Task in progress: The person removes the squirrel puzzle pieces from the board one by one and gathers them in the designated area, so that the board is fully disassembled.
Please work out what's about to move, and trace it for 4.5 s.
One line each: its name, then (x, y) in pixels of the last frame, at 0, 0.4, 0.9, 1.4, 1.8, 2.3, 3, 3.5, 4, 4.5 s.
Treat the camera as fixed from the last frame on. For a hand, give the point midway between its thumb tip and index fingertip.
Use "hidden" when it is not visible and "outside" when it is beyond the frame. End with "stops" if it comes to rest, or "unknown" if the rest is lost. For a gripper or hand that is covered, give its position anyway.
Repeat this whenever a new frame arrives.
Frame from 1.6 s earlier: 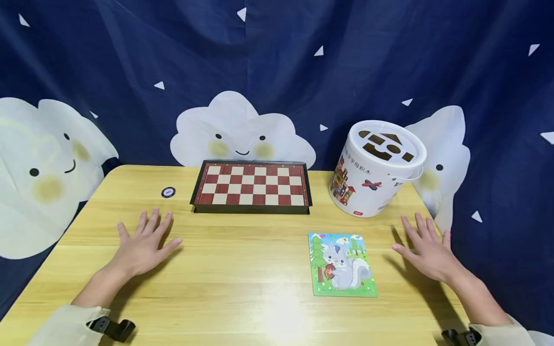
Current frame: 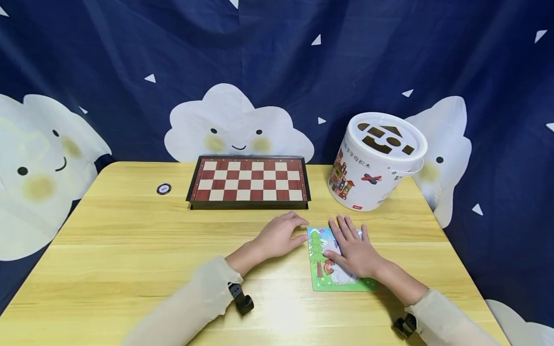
green treetop and sky puzzle piece: (317, 237) (317, 237) (317, 237) (318, 238) (318, 237) (319, 237) (321, 238) (317, 231) (285, 227) (243, 224)
left hand: (307, 231) (312, 234) (312, 237) (312, 237) (312, 235) (315, 233) (316, 231) (309, 225) (276, 222) (232, 220)

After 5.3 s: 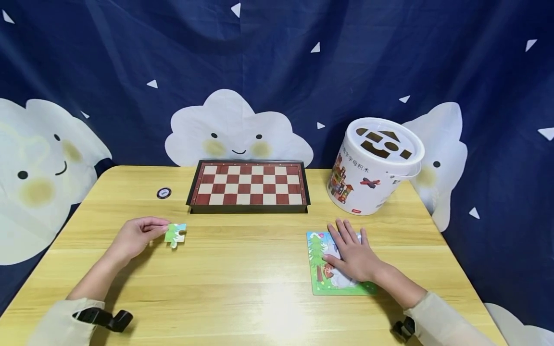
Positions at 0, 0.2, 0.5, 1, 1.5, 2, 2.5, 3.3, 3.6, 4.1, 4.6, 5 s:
left hand: (167, 227) (164, 228) (164, 228) (163, 227) (183, 222) (243, 223) (298, 234) (322, 243) stops

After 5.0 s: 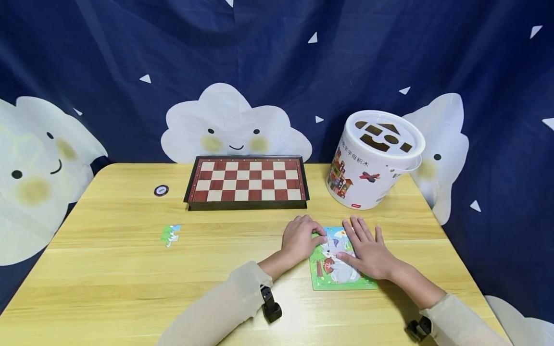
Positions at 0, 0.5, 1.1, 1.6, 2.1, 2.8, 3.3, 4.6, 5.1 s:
blue sky and ears puzzle piece: (336, 235) (334, 235) (309, 232) (283, 225) (243, 223) (203, 229) stops
left hand: (326, 239) (323, 236) (298, 234) (269, 227) (230, 225) (188, 229) (184, 233) (284, 228) (324, 234)

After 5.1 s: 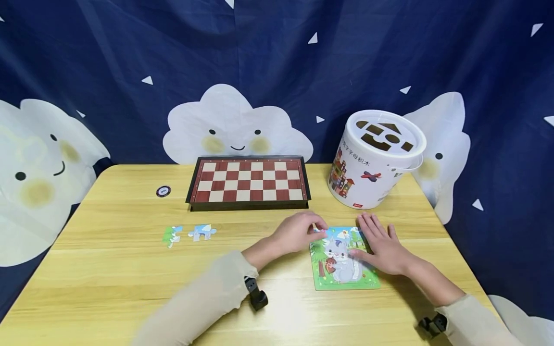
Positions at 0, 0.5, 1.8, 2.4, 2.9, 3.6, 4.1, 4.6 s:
blue and green forest puzzle piece: (355, 236) (355, 236) (355, 236) (355, 236) (357, 236) (355, 233) (331, 224) (295, 222)
left hand: (326, 234) (343, 239) (349, 247) (349, 246) (350, 243) (348, 238) (326, 229) (287, 229)

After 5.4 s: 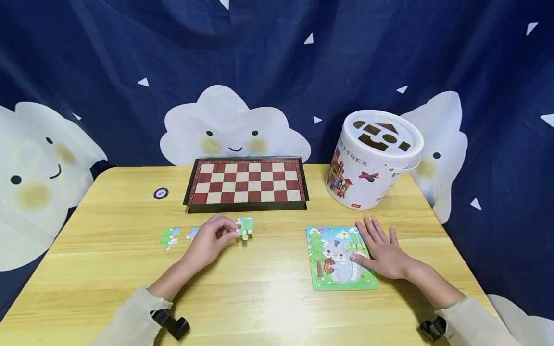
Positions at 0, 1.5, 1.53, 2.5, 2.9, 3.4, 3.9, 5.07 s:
blue and green forest puzzle piece: (244, 226) (227, 230) stops
left hand: (235, 235) (226, 226) (228, 226) (315, 251) (319, 254) (318, 255) (318, 254) (318, 250)
right hand: (353, 239) (353, 239) (353, 239) (328, 251) stops

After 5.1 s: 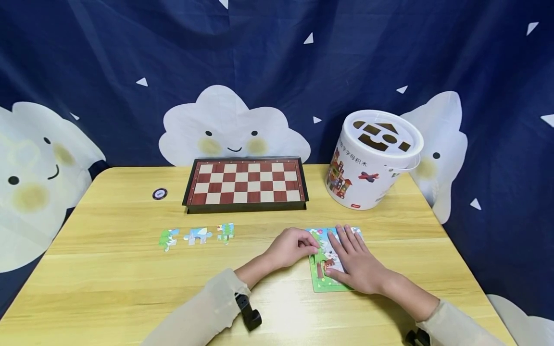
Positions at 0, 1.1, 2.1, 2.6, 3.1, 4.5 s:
tree and squirrel face puzzle piece: (324, 256) (323, 249) (268, 240) (211, 248) (167, 261) (162, 263)
left hand: (317, 251) (316, 243) (259, 233) (201, 242) (157, 254) (160, 254)

